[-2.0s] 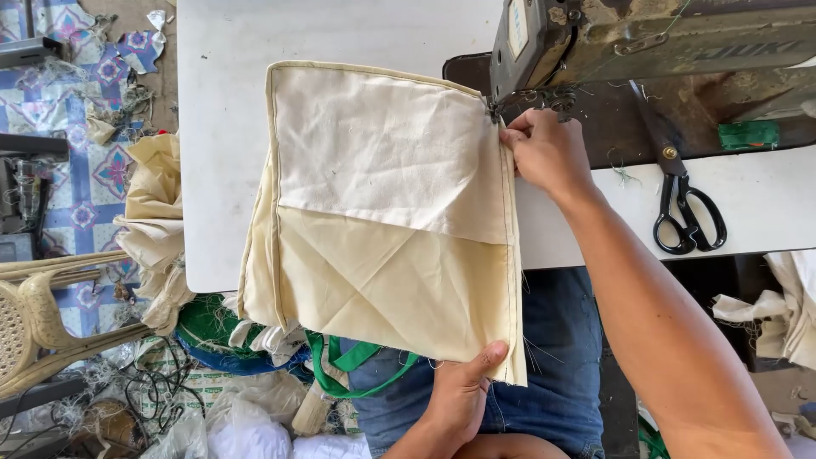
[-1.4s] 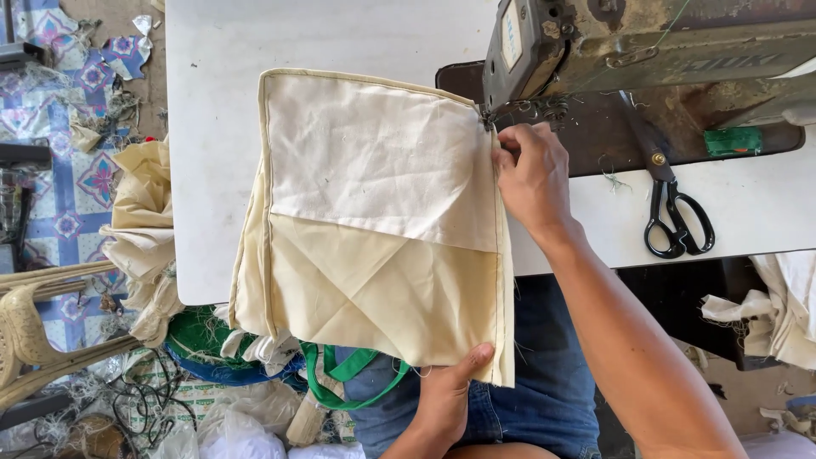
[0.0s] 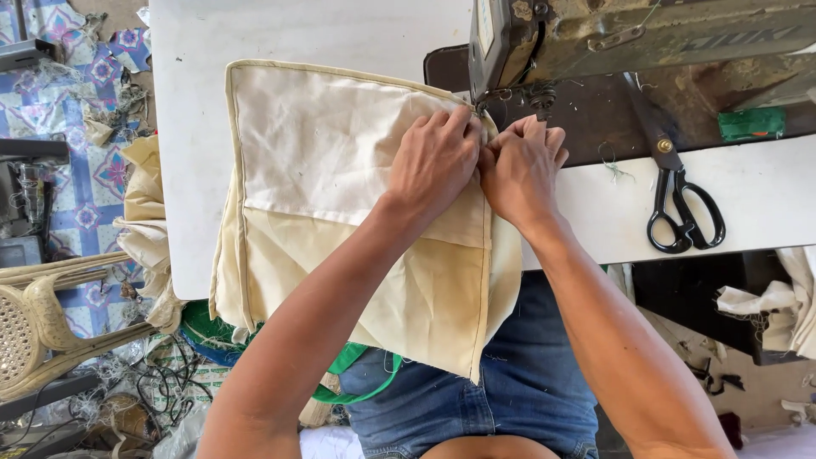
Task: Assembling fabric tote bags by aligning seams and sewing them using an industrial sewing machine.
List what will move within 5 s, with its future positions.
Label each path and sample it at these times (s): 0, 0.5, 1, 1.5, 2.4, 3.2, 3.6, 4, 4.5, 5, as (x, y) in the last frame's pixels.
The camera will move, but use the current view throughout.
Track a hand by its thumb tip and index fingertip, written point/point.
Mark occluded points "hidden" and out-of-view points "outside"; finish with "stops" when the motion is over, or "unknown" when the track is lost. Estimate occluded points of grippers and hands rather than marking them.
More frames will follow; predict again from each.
left hand: (470, 137)/(469, 135) (468, 150)/(476, 130) (462, 168)/(477, 135) (460, 166)/(475, 134) (454, 115)/(464, 76) (471, 138)/(451, 105) (462, 135)/(439, 121) stops
right hand: (485, 152)/(491, 165) (485, 147)/(493, 156) (494, 130)/(505, 139) (486, 144)/(483, 137) (483, 159)/(482, 130) (493, 160)/(485, 128) (493, 158)/(490, 139) (491, 161)/(488, 152) (497, 138)/(501, 141) (493, 151)/(492, 125)

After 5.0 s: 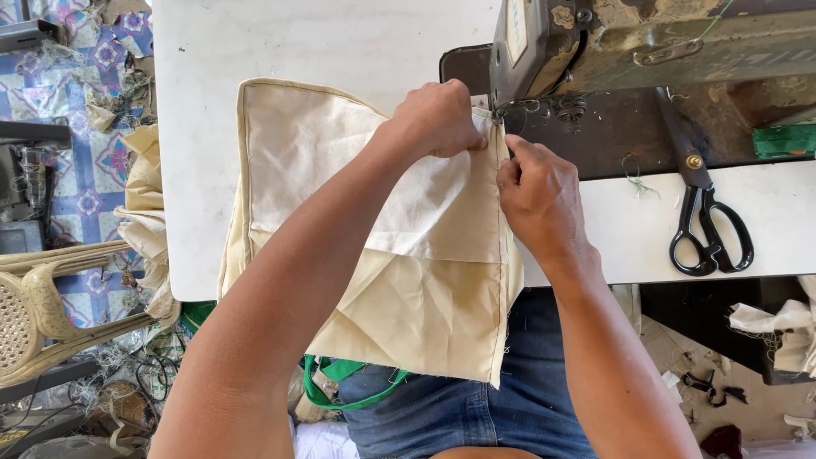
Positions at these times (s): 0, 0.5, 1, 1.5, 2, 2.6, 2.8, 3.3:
left hand: (482, 147)/(452, 135) (483, 148)/(454, 135) (481, 128)/(455, 133) (464, 119)/(468, 112) (490, 131)/(446, 124) (450, 359)/(466, 345) (449, 360)/(463, 346) (431, 380)/(441, 343)
right hand: (510, 164)/(510, 135) (502, 168)/(497, 138) (502, 161)/(499, 147) (491, 156)/(489, 135) (497, 185)/(508, 144) (509, 358)/(525, 341) (490, 377)/(518, 353) (483, 384)/(496, 373)

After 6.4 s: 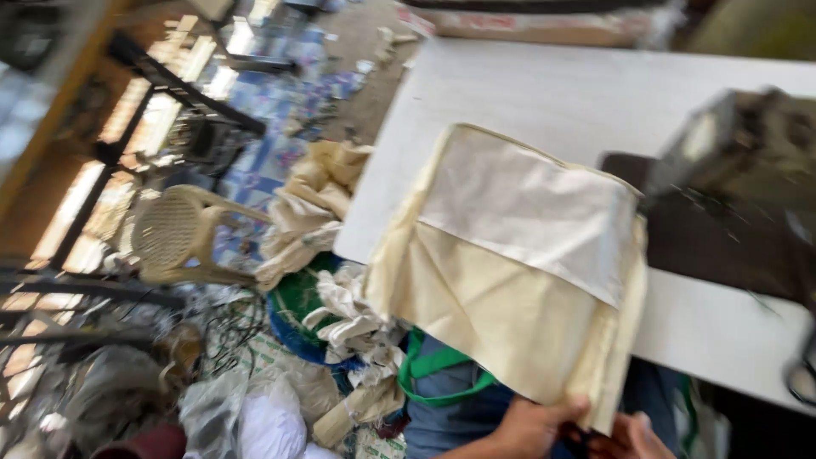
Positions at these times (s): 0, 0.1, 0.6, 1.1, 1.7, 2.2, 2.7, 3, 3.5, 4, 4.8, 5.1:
cream tote bag with white pocket and green handles: (510, 261) (515, 259) (518, 249) (515, 248) (523, 247) (525, 246) (519, 248) (511, 245) (514, 242) (523, 245) stops
left hand: (585, 400)/(582, 396) (595, 404)/(594, 419) (591, 392)/(583, 395) (591, 395)/(579, 384) (599, 389)/(588, 370) (604, 391)/(590, 394) (606, 400)/(593, 404) (602, 394)/(593, 394) (596, 392)/(589, 384) (602, 395)/(596, 381) (622, 218)/(620, 205) (637, 217)/(627, 205)
right hand: (644, 416)/(594, 414) (617, 414)/(588, 433) (594, 405)/(593, 404) (595, 413)/(597, 408) (607, 405)/(600, 404) (603, 402)/(596, 414) (638, 225)/(652, 244) (651, 239)/(643, 240) (628, 369)/(634, 354) (613, 378)/(601, 360) (608, 365)/(603, 365) (608, 362)/(598, 360)

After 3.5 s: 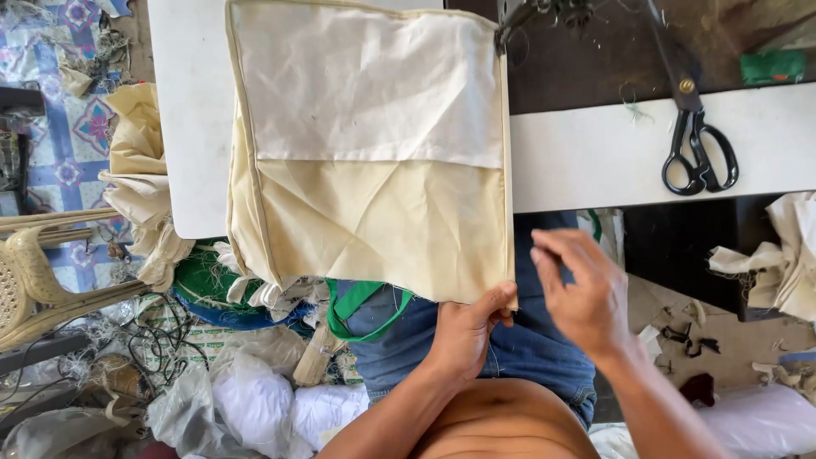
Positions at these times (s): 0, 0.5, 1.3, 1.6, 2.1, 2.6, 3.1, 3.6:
cream tote bag with white pocket and green handles: (379, 156) (385, 159) (385, 157) (386, 154) (382, 150) (392, 142) (382, 120) (381, 107)
left hand: (512, 287)/(504, 278) (518, 289)/(509, 273) (489, 77)/(484, 60) (505, 69)/(491, 57) (509, 64)/(497, 55) (504, 80)/(499, 27) (497, 47)/(494, 1) (488, 11)/outside
right hand: (535, 253)/(537, 236) (522, 277)/(506, 262) (516, 255)/(511, 258) (516, 252)/(505, 254) (522, 251)/(505, 253) (547, 240)/(522, 235) (531, 216)/(514, 213) (540, 199)/(516, 199)

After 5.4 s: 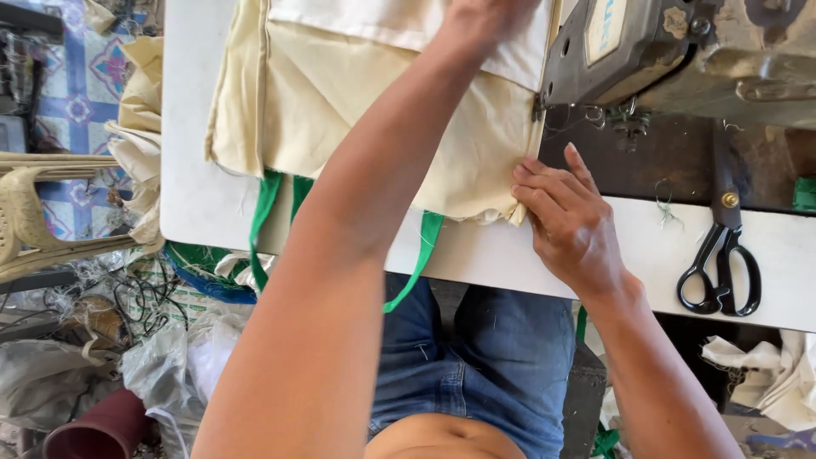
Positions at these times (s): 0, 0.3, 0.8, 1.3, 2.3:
right hand: (516, 194)/(514, 192) (531, 193)/(519, 192) (520, 202)/(518, 199) (523, 204)/(518, 195) (517, 216)/(517, 218)

